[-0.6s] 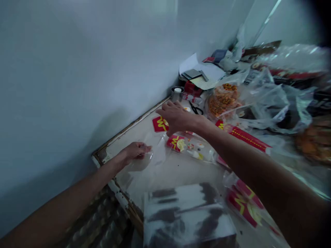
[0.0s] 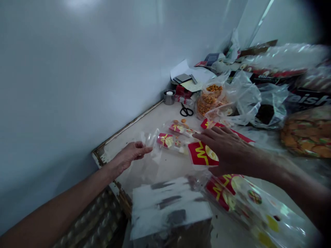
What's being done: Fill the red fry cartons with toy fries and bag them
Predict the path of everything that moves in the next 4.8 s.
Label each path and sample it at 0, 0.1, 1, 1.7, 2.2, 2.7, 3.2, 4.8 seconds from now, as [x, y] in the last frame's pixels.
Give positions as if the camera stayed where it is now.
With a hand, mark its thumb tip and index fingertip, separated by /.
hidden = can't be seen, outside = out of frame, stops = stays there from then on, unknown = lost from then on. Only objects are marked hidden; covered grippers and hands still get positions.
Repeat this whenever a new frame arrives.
toy food tray with red fry carton: [215, 153] [219, 154] [198, 153] [190, 164] [159, 172] [154, 170] [157, 172] [141, 164]
clear plastic bag: [145, 158] [148, 158] [153, 165] [147, 170] [127, 175] [139, 174] [155, 173] [141, 162]
left hand: [153, 149]/[147, 152] [155, 145]/[152, 151] [164, 164]/[156, 159] [166, 156]/[165, 146] [143, 168]/[158, 157] [144, 167]/[147, 160] [145, 159]/[147, 158] [171, 174]/[173, 175]
right hand: [209, 164]/[194, 139] [212, 165]/[197, 140] [187, 161]/[184, 132] [185, 177]/[176, 150] [154, 187]/[146, 157] [150, 187]/[159, 157] [160, 193]/[169, 170] [165, 169]/[166, 175]

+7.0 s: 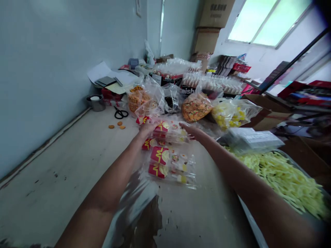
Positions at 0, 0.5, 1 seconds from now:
toy food tray with red fry carton: [170, 131] [89, 207] hidden
clear plastic bag: [170, 131] [89, 207] hidden

